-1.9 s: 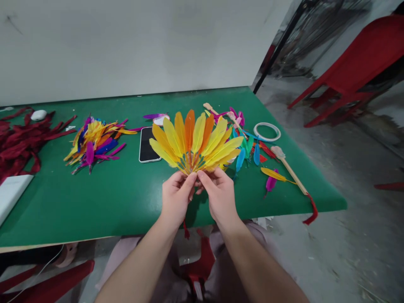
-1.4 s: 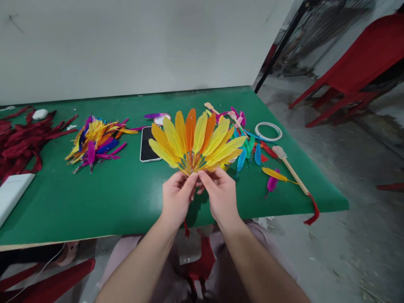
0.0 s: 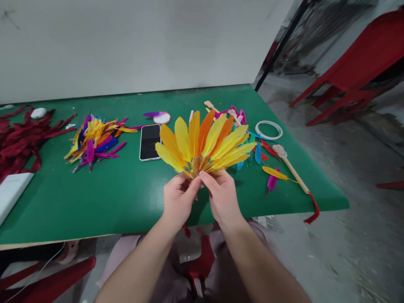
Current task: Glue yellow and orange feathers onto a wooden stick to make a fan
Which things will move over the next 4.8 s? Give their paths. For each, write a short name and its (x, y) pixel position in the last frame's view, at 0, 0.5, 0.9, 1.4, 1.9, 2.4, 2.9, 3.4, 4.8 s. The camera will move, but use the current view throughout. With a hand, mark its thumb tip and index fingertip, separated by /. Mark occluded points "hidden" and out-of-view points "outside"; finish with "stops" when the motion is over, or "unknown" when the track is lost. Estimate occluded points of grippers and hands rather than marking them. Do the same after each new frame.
yellow and orange feather fan with wooden handle: (200, 155) (192, 150) (179, 146) (168, 141) (165, 142) (168, 142) (166, 142) (175, 146) (181, 147)
left hand: (202, 176)/(198, 187) (197, 170)/(196, 183) (186, 163)/(186, 176) (176, 159)/(177, 169) (173, 159)/(176, 171) (178, 161)/(179, 168) (176, 159)/(178, 168) (184, 164)/(183, 174) (188, 166)/(187, 175)
right hand: (199, 172)/(201, 169) (202, 169)/(200, 164) (193, 172)/(188, 168) (176, 191)/(178, 194) (172, 197)/(175, 198) (175, 195)/(176, 196) (174, 194)/(177, 196) (195, 172)/(195, 174) (193, 173)/(193, 169)

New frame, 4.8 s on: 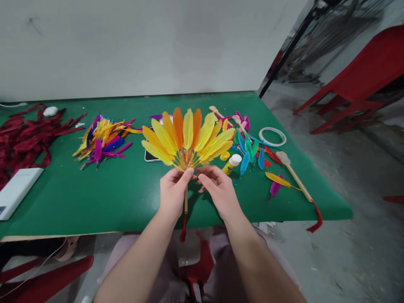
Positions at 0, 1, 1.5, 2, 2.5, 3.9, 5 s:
yellow and orange feather fan with wooden handle: (187, 149) (188, 157) (186, 157) (175, 155) (183, 152) (179, 148) (194, 144)
left hand: (193, 168)/(191, 177) (196, 168)/(199, 170) (195, 167)/(198, 168) (183, 162)/(186, 162) (189, 165)/(187, 168) (149, 154)/(165, 146) (162, 159)/(162, 151)
right hand: (197, 175)/(197, 171) (198, 171)/(200, 171) (198, 172)/(200, 170) (182, 188)/(181, 192) (184, 184)/(185, 189) (194, 177)/(196, 178) (202, 172)/(203, 174)

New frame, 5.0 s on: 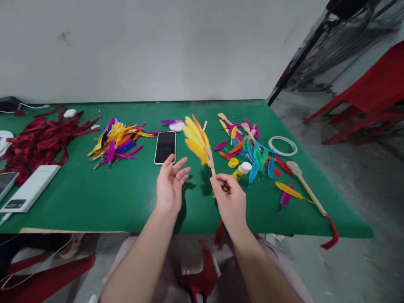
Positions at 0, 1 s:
yellow and orange feather fan with wooden handle: (205, 151) (204, 174)
left hand: (173, 163)/(173, 156) (161, 163)/(151, 153)
right hand: (212, 178)/(212, 180) (211, 200)/(208, 191)

